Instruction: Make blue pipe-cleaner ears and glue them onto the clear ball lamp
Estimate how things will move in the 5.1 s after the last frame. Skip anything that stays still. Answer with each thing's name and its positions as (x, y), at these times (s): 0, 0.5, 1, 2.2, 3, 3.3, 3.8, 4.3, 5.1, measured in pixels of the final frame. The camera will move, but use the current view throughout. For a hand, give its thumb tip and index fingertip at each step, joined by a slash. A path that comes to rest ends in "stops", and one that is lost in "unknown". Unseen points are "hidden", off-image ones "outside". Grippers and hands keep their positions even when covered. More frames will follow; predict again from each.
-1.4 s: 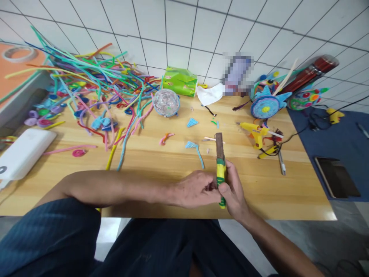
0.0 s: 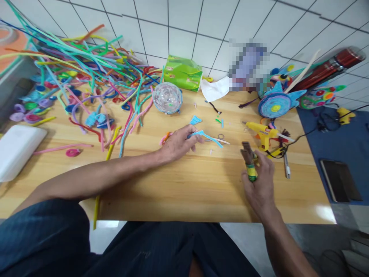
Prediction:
pliers with yellow-green handles: (250, 163) (228, 146) (223, 142) (207, 145) (210, 145) (212, 143) (212, 144) stops
blue pipe-cleaner triangle ear: (199, 134) (190, 125) (192, 133) (196, 138) (194, 142) (192, 143) (192, 145) (195, 146) (208, 147)
left hand: (199, 136)/(197, 138) (195, 128)/(196, 128) (198, 134)/(200, 133) (197, 145)/(202, 143) (194, 147)/(203, 144) (194, 147)/(205, 144) (195, 149)/(203, 149) (194, 149)/(202, 150) (218, 175)/(215, 141)
right hand: (240, 170)/(250, 150) (228, 154)/(238, 131) (225, 153)/(233, 131) (217, 149)/(220, 129) (215, 150)/(220, 130) (212, 150)/(219, 131) (214, 149)/(220, 131) (216, 150)/(217, 137) (203, 159)/(202, 148)

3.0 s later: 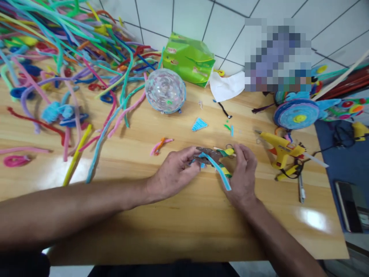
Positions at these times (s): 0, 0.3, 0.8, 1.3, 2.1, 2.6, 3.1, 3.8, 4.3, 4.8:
pliers with yellow-green handles: (218, 159) (219, 158) (218, 158) (218, 161) (225, 168) (216, 162) (202, 172) (199, 172) (197, 173) (201, 161)
blue pipe-cleaner triangle ear: (201, 160) (197, 161) (196, 163) (202, 167) (221, 172) (215, 173) (205, 195) (200, 193) (204, 192) (199, 175)
left hand: (198, 164)/(210, 159) (198, 163)/(212, 160) (199, 166)/(209, 166) (198, 167)/(208, 169) (233, 217)/(229, 160) (236, 182)/(228, 162) (223, 191)/(218, 166) (220, 188)/(218, 166) (240, 188)/(227, 166) (230, 184)/(222, 160)
right hand: (221, 165)/(234, 144) (218, 164)/(233, 144) (221, 163)/(233, 144) (222, 164)/(226, 149) (209, 179)/(208, 165) (201, 178)/(199, 169) (201, 185)/(204, 181) (197, 185)/(199, 181) (197, 192)/(197, 173) (199, 179)/(196, 167)

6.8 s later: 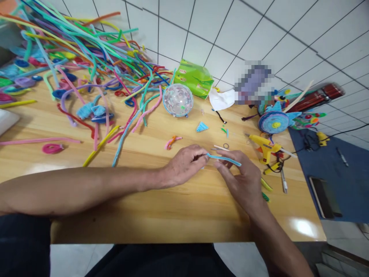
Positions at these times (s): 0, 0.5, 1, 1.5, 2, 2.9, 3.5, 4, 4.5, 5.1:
blue pipe-cleaner triangle ear: (206, 155) (207, 161) (212, 161) (212, 164) (213, 160) (211, 165) (210, 162) (211, 160) (212, 157) (214, 158)
short blue pipe-cleaner offcut: (225, 159) (224, 162) (233, 166) (227, 149) (230, 146) (230, 159) (221, 171) (218, 173) (247, 127) (247, 127)
left hand: (207, 157)/(207, 165) (210, 159)/(204, 165) (206, 158)/(211, 164) (206, 161)/(205, 168) (208, 157)/(207, 162) (207, 162)/(204, 169) (206, 161)/(204, 167) (203, 156)/(204, 162) (204, 152)/(205, 157) (208, 154)/(205, 158)
right hand: (219, 162)/(218, 153) (213, 158)/(211, 158) (216, 159)/(216, 158) (214, 155)/(213, 157) (215, 152)/(217, 157) (213, 159)/(211, 154) (210, 163)/(210, 166) (211, 166)/(212, 170) (230, 142)/(236, 136) (211, 160)/(209, 157)

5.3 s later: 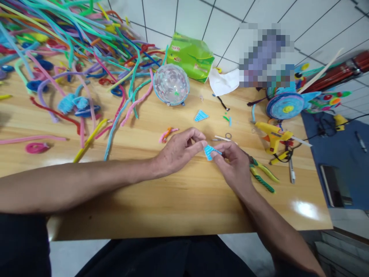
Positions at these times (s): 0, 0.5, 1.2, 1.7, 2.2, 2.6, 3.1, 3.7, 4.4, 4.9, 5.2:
pliers with yellow-green handles: (258, 171) (258, 171) (259, 172) (272, 157) (275, 154) (253, 165) (231, 161) (229, 159) (225, 162) stops
blue pipe-cleaner triangle ear: (210, 152) (207, 157) (204, 159) (204, 159) (204, 159) (204, 159) (202, 154) stops
left hand: (205, 142)/(202, 142) (201, 179)/(210, 162) (201, 186)/(202, 165) (201, 185)/(206, 161) (202, 184)/(205, 162) (200, 186)/(208, 161) (201, 191)/(205, 164) stops
right hand: (211, 151)/(212, 151) (219, 154)/(221, 151) (262, 181)/(263, 166) (282, 165)/(280, 148) (290, 163)/(279, 151) (260, 183)/(261, 174) (239, 175)/(233, 154) (238, 172)/(228, 152) stops

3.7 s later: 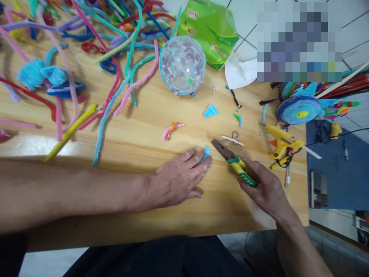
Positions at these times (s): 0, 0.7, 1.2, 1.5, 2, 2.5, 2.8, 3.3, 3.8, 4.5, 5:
pliers with yellow-green handles: (235, 162) (230, 164) (230, 165) (230, 165) (237, 169) (225, 172) (230, 183) (225, 194) (239, 199) (249, 192) (240, 193)
left hand: (202, 194)/(207, 165) (202, 193)/(207, 165) (202, 193)/(207, 165) (202, 192)/(207, 165) (223, 168)/(214, 161) (213, 143)/(200, 157) (217, 155)/(215, 150) (214, 140)/(209, 146) (216, 176)/(218, 175) (201, 150)/(196, 153) (201, 150)/(201, 154)
right hand: (241, 176)/(236, 155) (239, 176)/(234, 156) (237, 175)/(235, 156) (238, 176)/(236, 157) (230, 191)/(225, 185) (217, 196)/(212, 182) (222, 202)/(215, 187) (224, 207)/(219, 199) (240, 198)/(237, 173) (246, 198)/(244, 178) (239, 197)/(236, 177)

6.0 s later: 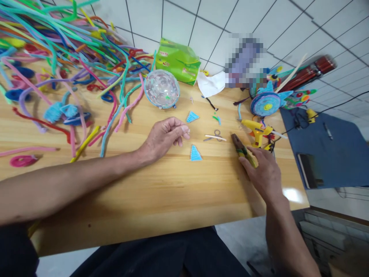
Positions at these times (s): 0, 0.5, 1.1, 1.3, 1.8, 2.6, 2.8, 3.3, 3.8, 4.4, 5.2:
pliers with yellow-green handles: (243, 152) (236, 154) (236, 154) (236, 154) (236, 154) (236, 154) (236, 154) (236, 154) hidden hidden hidden
left hand: (194, 127)/(184, 132) (192, 133)/(184, 134) (190, 129)/(187, 132) (189, 126)/(184, 137) (184, 120)/(183, 133) (183, 121)/(181, 133) (182, 121)/(181, 132) (185, 125)/(186, 136) (185, 125)/(185, 135) (181, 120)/(181, 133) (180, 118)/(181, 131)
right hand: (242, 155)/(244, 147) (223, 118)/(220, 119) (208, 125)/(205, 126) (203, 124)/(204, 127) (194, 129)/(193, 132) (185, 142)/(184, 146) (193, 130)/(191, 133) (222, 176)/(221, 179) (203, 139)/(203, 141) (194, 127)/(192, 130) (196, 131)/(195, 134)

